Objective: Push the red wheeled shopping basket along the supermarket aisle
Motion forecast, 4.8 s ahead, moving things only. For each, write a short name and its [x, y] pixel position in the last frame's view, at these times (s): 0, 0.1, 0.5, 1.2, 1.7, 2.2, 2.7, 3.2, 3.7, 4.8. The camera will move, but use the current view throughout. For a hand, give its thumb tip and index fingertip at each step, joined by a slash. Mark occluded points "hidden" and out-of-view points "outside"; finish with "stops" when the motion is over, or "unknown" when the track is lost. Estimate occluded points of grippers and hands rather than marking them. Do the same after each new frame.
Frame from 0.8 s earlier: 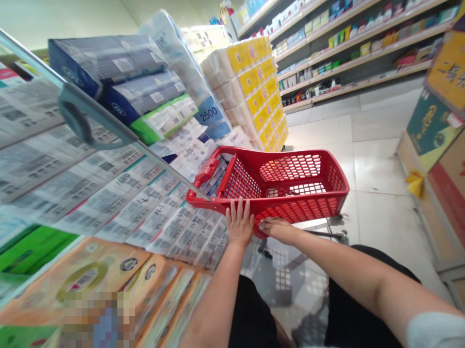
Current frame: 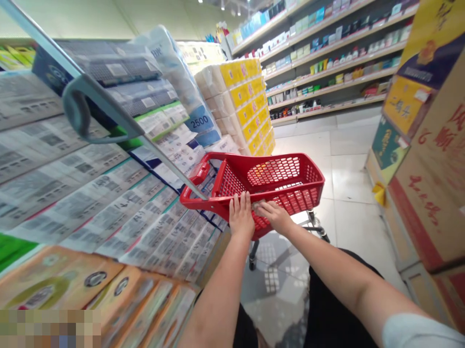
red wheeled shopping basket: [260, 188] [259, 187] [259, 187] [262, 185] [256, 187] [253, 190] [253, 188] [254, 188] [254, 188] [250, 190]
small crumpled grayish wipe: [256, 206] [259, 208] [266, 206] [279, 197] [275, 196] [278, 203] [276, 200] stops
left hand: [248, 210]/[247, 193] [248, 209]/[247, 193] [250, 207]/[248, 192] [259, 193]/[255, 190] [259, 203]/[263, 187] [258, 204]/[260, 191] [258, 204]/[260, 190] [258, 205]/[260, 190] [258, 205]/[261, 190] [255, 205]/[259, 191]
right hand: [262, 215]/[256, 213] [264, 213]/[258, 211] [271, 208]/[268, 208] [278, 201]/[279, 196] [278, 196]/[275, 195] [270, 202]/[272, 198] [274, 202]/[276, 199] [276, 201]/[278, 199] [276, 199]/[278, 199] [279, 204]/[274, 203]

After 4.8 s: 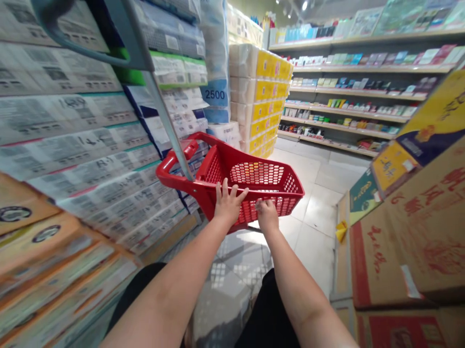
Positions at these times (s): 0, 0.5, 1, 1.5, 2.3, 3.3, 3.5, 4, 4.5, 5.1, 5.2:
small crumpled grayish wipe: [260, 202] [260, 207] [258, 211] [250, 217] [250, 211] [269, 206] [264, 211] [261, 214] [261, 212] [266, 201] [264, 201]
left hand: [238, 202]/[248, 190] [247, 201]/[246, 195] [241, 198]/[244, 194] [242, 208]/[243, 191] [238, 207]/[235, 190] [255, 208]/[256, 193] [252, 207]/[254, 194] [246, 210]/[249, 195] [246, 209]/[249, 195] unknown
right hand: [261, 210]/[256, 207] [262, 210]/[257, 208] [260, 214]/[256, 211] [252, 217]/[246, 215] [256, 218]/[249, 214] [272, 212]/[265, 208] [270, 212]/[263, 209] [265, 216]/[259, 212] [269, 214]/[262, 211] [272, 207]/[269, 198] [272, 207]/[267, 197]

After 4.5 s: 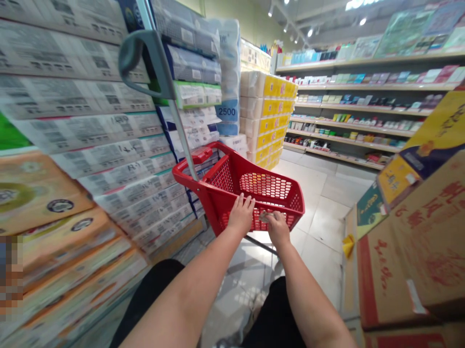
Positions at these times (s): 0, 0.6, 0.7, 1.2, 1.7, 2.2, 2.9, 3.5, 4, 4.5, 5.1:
small crumpled grayish wipe: [265, 217] [270, 205] [268, 206] [270, 214] [265, 217] [279, 216] [273, 235] [275, 212] [275, 209] [273, 207] [267, 212]
right hand: [272, 218]/[266, 215] [275, 212]/[273, 203] [275, 211]/[271, 202] [275, 218]/[273, 212] [269, 223]/[268, 214] [282, 217]/[279, 213] [271, 229]/[272, 230] [276, 215]/[272, 209] [274, 215]/[272, 207] [277, 214]/[275, 202] [269, 219]/[267, 209]

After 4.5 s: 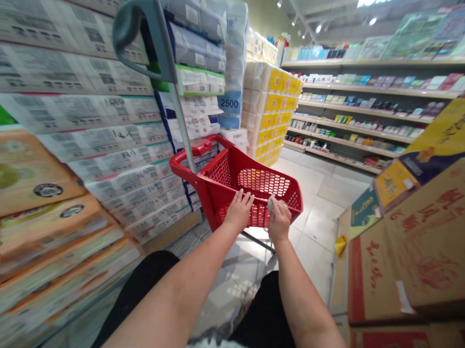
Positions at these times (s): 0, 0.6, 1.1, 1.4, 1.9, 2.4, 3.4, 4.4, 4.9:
red wheeled shopping basket: [243, 188] [249, 193] [257, 199] [258, 199] [258, 199] [254, 197] [252, 194] [253, 196] [254, 197]
small crumpled grayish wipe: [271, 204] [265, 208] [254, 207] [252, 217] [252, 215] [246, 220] [232, 211] [239, 217] [246, 217]
left hand: [248, 209]/[253, 196] [245, 213]/[252, 202] [248, 214]/[252, 203] [248, 213]/[254, 203] [249, 212]/[254, 203] [241, 214]/[254, 204] [221, 193]/[228, 181] [225, 195]/[229, 181] [226, 196]/[229, 181]
right hand: [275, 211]/[273, 198] [266, 215]/[265, 205] [258, 222]/[252, 208] [251, 221]/[249, 216] [257, 224]/[250, 213] [251, 226]/[244, 219] [235, 220]/[228, 213] [242, 225]/[234, 218] [248, 223]/[242, 218]

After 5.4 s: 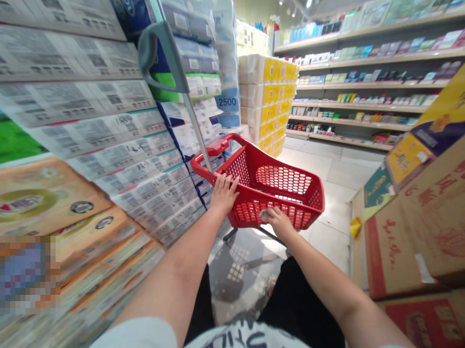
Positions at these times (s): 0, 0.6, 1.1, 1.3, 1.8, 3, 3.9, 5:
small crumpled grayish wipe: [265, 216] [277, 209] [280, 214] [285, 217] [294, 223] [280, 211] [266, 219] [267, 213]
left hand: [237, 192]/[238, 177] [256, 197]/[260, 185] [253, 197]/[260, 186] [253, 197]/[260, 186] [252, 196]/[261, 185] [252, 197]/[261, 185] [253, 197]/[261, 186] [258, 196]/[261, 187]
right hand: [268, 217]/[262, 214] [284, 213]/[277, 210] [288, 217]/[282, 214] [293, 218]/[287, 215] [303, 221]/[299, 218] [285, 215]/[279, 213] [272, 216]/[265, 213] [276, 218]/[267, 212]

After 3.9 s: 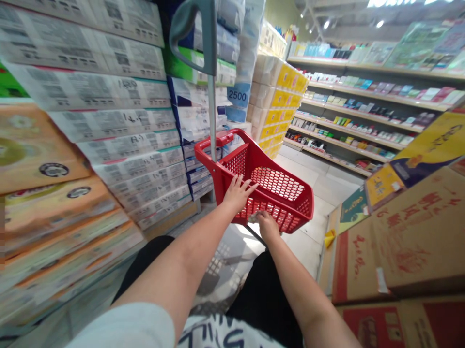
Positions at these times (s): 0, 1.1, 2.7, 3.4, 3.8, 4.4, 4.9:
red wheeled shopping basket: [256, 187] [262, 191] [262, 187] [265, 193] [264, 193] [258, 186] [257, 186]
small crumpled grayish wipe: [254, 218] [257, 213] hidden [271, 217] [262, 215] [249, 208] [251, 213]
left hand: [247, 195]/[256, 185] [253, 195]/[257, 186] [254, 203]/[254, 187] [256, 205]/[253, 190] [254, 205]/[254, 191] [248, 202]/[254, 189] [248, 201]/[254, 189]

